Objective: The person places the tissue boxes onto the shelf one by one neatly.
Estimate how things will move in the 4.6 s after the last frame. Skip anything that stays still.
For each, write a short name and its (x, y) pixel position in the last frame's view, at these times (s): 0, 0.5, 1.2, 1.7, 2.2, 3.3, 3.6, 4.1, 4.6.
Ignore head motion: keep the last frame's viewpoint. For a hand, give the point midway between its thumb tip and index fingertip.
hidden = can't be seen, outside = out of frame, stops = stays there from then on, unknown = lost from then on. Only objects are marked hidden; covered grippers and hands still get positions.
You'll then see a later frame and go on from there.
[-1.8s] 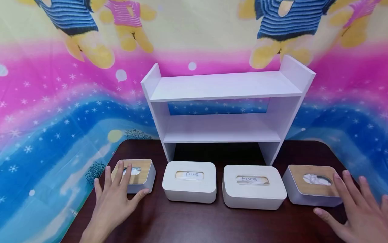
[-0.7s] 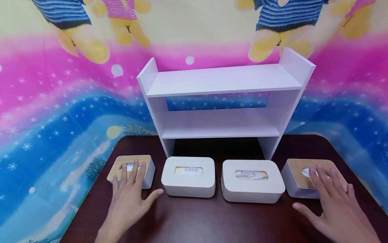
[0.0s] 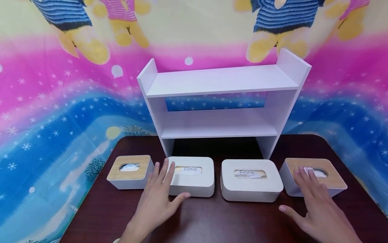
white tissue box: (251, 180) (251, 180) (251, 180) (251, 180) (251, 180) (255, 180) (254, 178) (248, 172) (237, 162)
left hand: (183, 178) (207, 183) (231, 188) (231, 185) (230, 184) (230, 182) (229, 180) (222, 175) (211, 165)
right hand: (290, 189) (284, 188) (280, 187) (279, 184) (279, 184) (284, 181) (285, 180) (278, 174) (267, 163)

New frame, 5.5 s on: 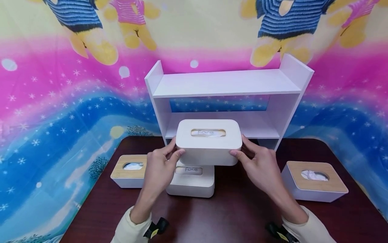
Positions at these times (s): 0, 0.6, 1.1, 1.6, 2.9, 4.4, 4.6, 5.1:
white tissue box: (209, 142) (196, 125) (192, 120) stops
left hand: (183, 142) (171, 125) (169, 120) (168, 119) (164, 141) (170, 177) (170, 178) (174, 179)
right hand: (238, 141) (223, 122) (217, 117) (216, 116) (221, 144) (213, 180) (213, 180) (216, 180)

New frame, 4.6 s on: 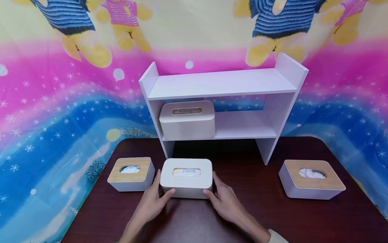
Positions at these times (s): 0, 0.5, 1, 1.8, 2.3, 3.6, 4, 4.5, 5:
white tissue box: (186, 178) (190, 179) (202, 179) (227, 172) (239, 166) (252, 128) (250, 123) (250, 121) (249, 119)
left hand: (168, 179) (171, 180) (183, 180) (206, 171) (215, 166) (228, 130) (228, 125) (229, 122) (227, 119)
right hand: (211, 180) (214, 181) (227, 180) (256, 174) (270, 168) (285, 128) (283, 122) (283, 118) (280, 116)

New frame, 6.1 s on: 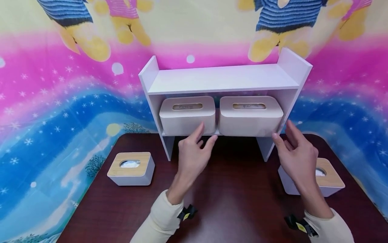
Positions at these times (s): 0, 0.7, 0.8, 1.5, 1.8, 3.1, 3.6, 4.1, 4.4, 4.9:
tissue box with wooden lid: (131, 169) (131, 169) (131, 169) (131, 169) (131, 169) (134, 170) (147, 174) (163, 168) (171, 162) (180, 151)
left hand: (212, 129) (157, 148) (151, 150) (118, 162) (111, 166) (120, 173) (131, 179) (144, 172) (151, 165) (155, 151)
right hand: (284, 127) (273, 155) (262, 158) (198, 169) (179, 171) (148, 172) (164, 171) (182, 167) (191, 161) (201, 147)

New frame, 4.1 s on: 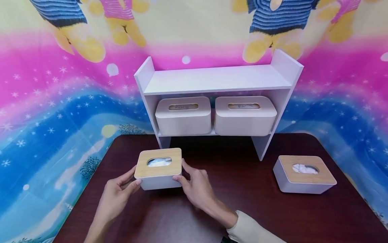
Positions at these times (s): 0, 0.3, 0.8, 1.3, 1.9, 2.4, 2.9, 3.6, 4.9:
tissue box with wooden lid: (159, 168) (167, 162) (174, 150) (176, 132) (174, 113) (173, 93) (172, 81) (170, 69) (169, 69)
left hand: (141, 172) (147, 165) (151, 151) (150, 131) (148, 108) (146, 87) (145, 73) (145, 61) (132, 67)
right hand: (178, 167) (187, 161) (197, 146) (201, 128) (202, 106) (202, 83) (201, 69) (195, 57) (212, 75)

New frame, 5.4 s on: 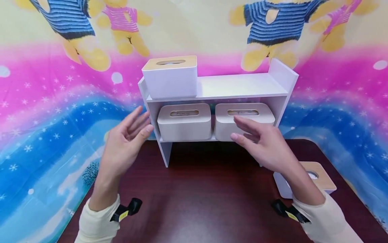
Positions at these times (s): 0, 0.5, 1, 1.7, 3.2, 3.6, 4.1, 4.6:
tissue box with wooden lid: (310, 179) (310, 179) (310, 179) (310, 179) (304, 178) (305, 179) (298, 180) (291, 178)
left hand: (151, 115) (176, 146) (206, 158) (234, 166) (285, 181) (290, 186) (288, 191) (274, 179)
right hand: (235, 126) (263, 150) (285, 160) (318, 169) (326, 182) (325, 185) (324, 191) (317, 186)

